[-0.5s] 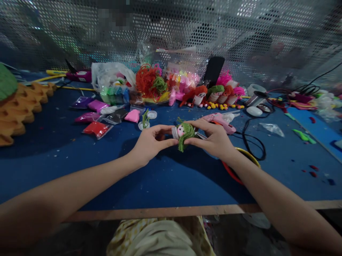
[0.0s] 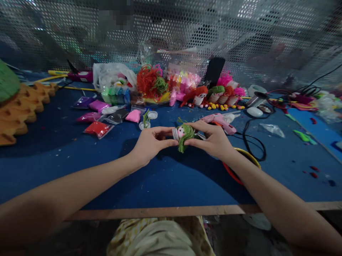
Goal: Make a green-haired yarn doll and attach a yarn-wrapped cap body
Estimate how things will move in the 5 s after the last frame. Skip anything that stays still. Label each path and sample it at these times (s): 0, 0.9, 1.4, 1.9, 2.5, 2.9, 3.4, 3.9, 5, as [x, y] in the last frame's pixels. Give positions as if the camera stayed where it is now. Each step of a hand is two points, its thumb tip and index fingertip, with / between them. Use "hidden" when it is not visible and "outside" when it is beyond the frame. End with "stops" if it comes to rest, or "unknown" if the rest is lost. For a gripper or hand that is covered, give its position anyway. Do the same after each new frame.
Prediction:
right hand: [183, 143]/[181, 126] [183, 143]/[181, 127] [183, 143]/[181, 127] [184, 141]/[182, 121] [184, 143]/[182, 123] [184, 144]/[182, 124] [187, 142]/[185, 118] [189, 142]/[186, 125] [189, 138]/[186, 122]

